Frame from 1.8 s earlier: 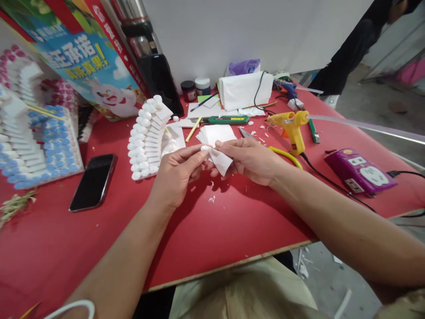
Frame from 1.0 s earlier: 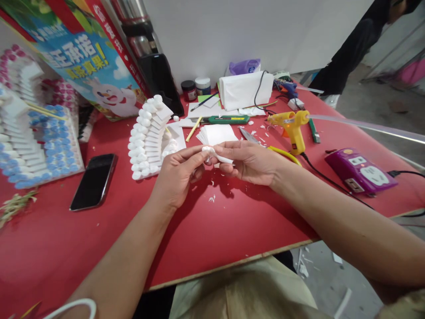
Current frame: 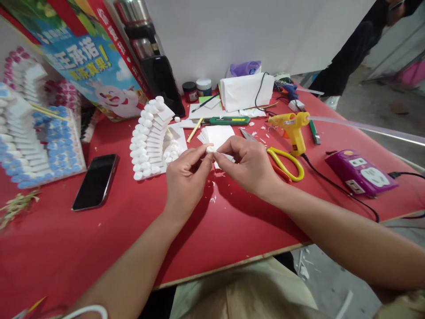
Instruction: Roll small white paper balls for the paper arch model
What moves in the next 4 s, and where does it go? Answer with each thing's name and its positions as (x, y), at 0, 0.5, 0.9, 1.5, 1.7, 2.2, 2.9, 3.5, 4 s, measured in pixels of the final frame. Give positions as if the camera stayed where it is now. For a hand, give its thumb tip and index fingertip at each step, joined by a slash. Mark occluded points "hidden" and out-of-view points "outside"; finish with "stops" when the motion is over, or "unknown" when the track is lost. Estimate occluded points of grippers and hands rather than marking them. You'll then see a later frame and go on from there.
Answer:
left hand: (214, 156)/(217, 146) (216, 159)/(214, 153) (215, 160)/(219, 149) (218, 157)/(218, 149) (220, 160)/(217, 154) (219, 161)/(213, 158) (219, 158)/(220, 157) stops
right hand: (216, 156)/(223, 162) (220, 159)/(222, 164) (221, 160)/(224, 165) (217, 157)/(223, 163) (219, 159)/(222, 164) (218, 161)/(221, 166) (216, 150)/(226, 159) (220, 152)/(219, 157) (220, 142)/(221, 155)

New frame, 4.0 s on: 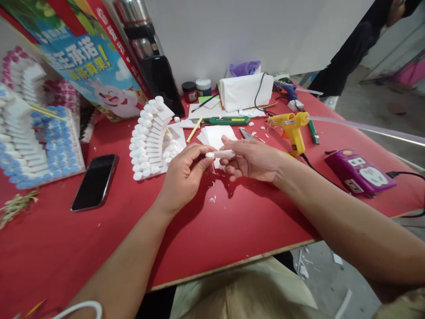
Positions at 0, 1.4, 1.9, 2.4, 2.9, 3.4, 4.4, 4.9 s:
right hand: (220, 142)/(221, 155) (214, 158)/(221, 159) (217, 158)/(219, 160) (216, 161)/(214, 165) (214, 158)/(216, 162) (209, 161)/(222, 163) (218, 148)/(221, 155) (216, 158)/(221, 158)

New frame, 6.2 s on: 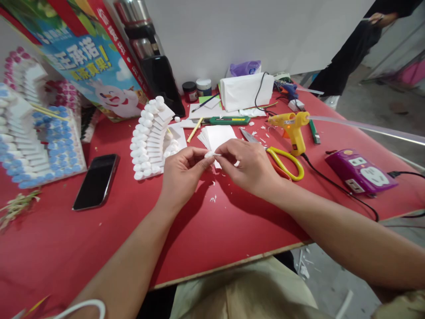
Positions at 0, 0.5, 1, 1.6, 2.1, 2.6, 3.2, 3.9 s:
small white tissue-wrapped paper ball: (210, 155) (210, 157) (209, 161) (211, 164) (214, 164) (206, 164) (211, 160) (210, 160)
left hand: (218, 157)/(212, 156) (216, 160)/(214, 153) (218, 164)/(210, 163) (215, 165)/(212, 166) (221, 166)/(218, 167) (210, 165)/(214, 163) (217, 162)/(212, 160) (219, 165)/(213, 162)
right hand: (219, 157)/(219, 160) (219, 158)/(217, 162) (220, 161)/(215, 165) (211, 167)/(217, 167) (211, 168)/(221, 167) (221, 154)/(225, 153) (216, 160)/(217, 158) (214, 159)/(218, 161)

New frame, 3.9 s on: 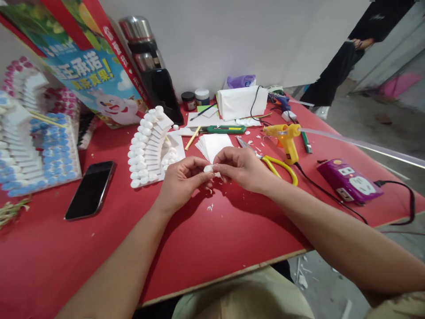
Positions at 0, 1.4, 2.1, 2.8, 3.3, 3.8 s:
small white tissue-wrapped paper ball: (209, 169) (204, 167) (200, 163) stops
yellow hot glue gun: (284, 137) (289, 133) (243, 157) (240, 160) stops
left hand: (217, 174)/(211, 171) (211, 170)/(207, 168) (206, 167)/(199, 165) stops
right hand: (212, 169)/(216, 170) (281, 141)/(281, 144) (234, 165)/(239, 175) (229, 168)/(230, 173) stops

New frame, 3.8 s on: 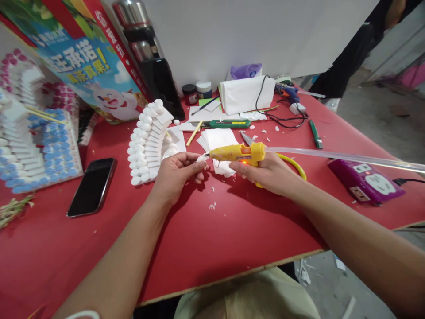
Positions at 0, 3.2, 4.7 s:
yellow hot glue gun: (244, 157) (297, 133) (297, 133)
left hand: (209, 163)/(202, 161) (199, 158)/(197, 157) (210, 162)/(204, 163)
right hand: (232, 165)/(234, 173) (226, 143)/(222, 140) (218, 164)/(205, 163)

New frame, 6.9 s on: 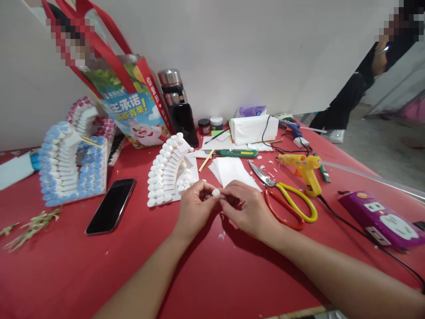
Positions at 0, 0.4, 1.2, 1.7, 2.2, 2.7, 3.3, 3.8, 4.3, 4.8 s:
small white tissue-wrapped paper ball: (216, 192) (216, 191) (215, 187) (221, 190) (223, 190) (221, 188) (215, 183) (219, 186) (222, 189) (224, 187)
scissors with red and yellow handles: (279, 191) (279, 191) (279, 191) (279, 191) (279, 191) (279, 191) (278, 191) (282, 190) (291, 200) (254, 211)
left hand: (224, 196)/(215, 197) (224, 195)/(216, 197) (225, 190)/(216, 187) (230, 196)/(224, 190) (228, 193)/(226, 189) (223, 189)/(223, 187) (216, 184)/(218, 185) (221, 190)/(220, 183) (224, 193)/(224, 186) (230, 196)/(221, 186)
right hand: (224, 202)/(219, 203) (223, 200)/(218, 201) (229, 196)/(217, 191) (224, 189)/(227, 192) (224, 190)/(227, 193) (229, 184)/(237, 192) (280, 180)/(294, 201) (285, 204)/(286, 195) (268, 216)/(277, 190) (239, 230)/(250, 199)

